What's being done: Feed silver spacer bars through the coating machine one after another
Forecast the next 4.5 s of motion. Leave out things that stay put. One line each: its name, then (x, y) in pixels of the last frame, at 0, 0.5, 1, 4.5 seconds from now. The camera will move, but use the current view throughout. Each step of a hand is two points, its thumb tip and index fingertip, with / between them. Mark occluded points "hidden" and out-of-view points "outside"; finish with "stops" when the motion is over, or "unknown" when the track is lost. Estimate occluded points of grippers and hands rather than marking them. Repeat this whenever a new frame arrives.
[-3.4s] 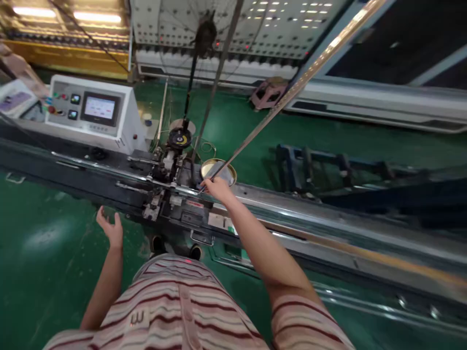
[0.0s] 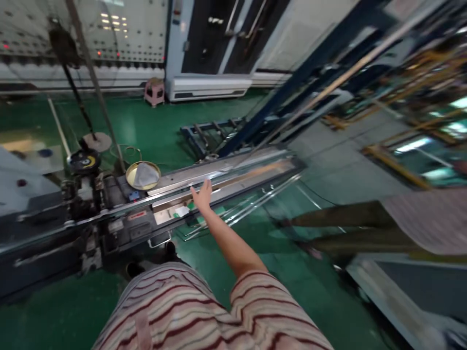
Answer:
silver rectangular spacer bar frame: (252, 154) (264, 117) hidden hidden
right hand: (193, 187)/(206, 179) (212, 165)/(207, 171) unknown

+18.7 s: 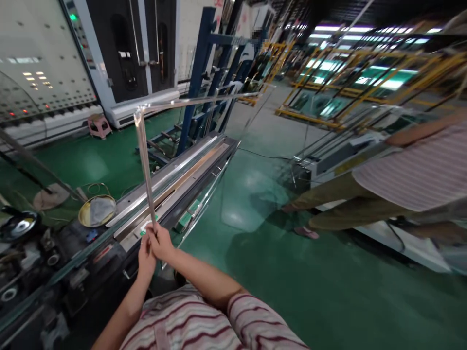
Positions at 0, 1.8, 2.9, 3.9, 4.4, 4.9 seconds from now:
silver rectangular spacer bar frame: (142, 122) (171, 189) (155, 194) (78, 261) (126, 157) (46, 197)
left hand: (157, 243)/(156, 237) (106, 190)/(82, 179) (110, 194)/(90, 185) unknown
right hand: (148, 233)/(143, 231) (181, 189)/(183, 190) (177, 179)/(179, 177) (115, 234)/(122, 219) (106, 211)/(113, 215) (45, 268)/(47, 274)

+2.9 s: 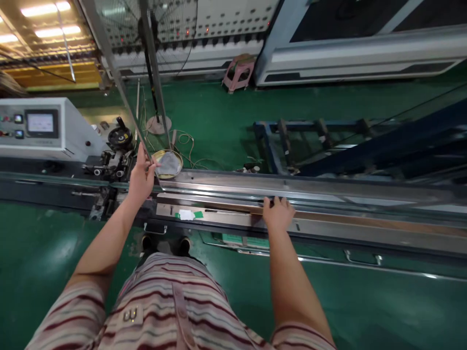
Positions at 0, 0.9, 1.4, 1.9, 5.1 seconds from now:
silver rectangular spacer bar frame: (212, 197) (123, 186) (211, 128) (118, 124) (107, 184)
right hand: (267, 199)/(275, 198) (151, 194)/(165, 186) (153, 172)/(159, 178) (101, 177)/(101, 180) (162, 193)/(171, 192)

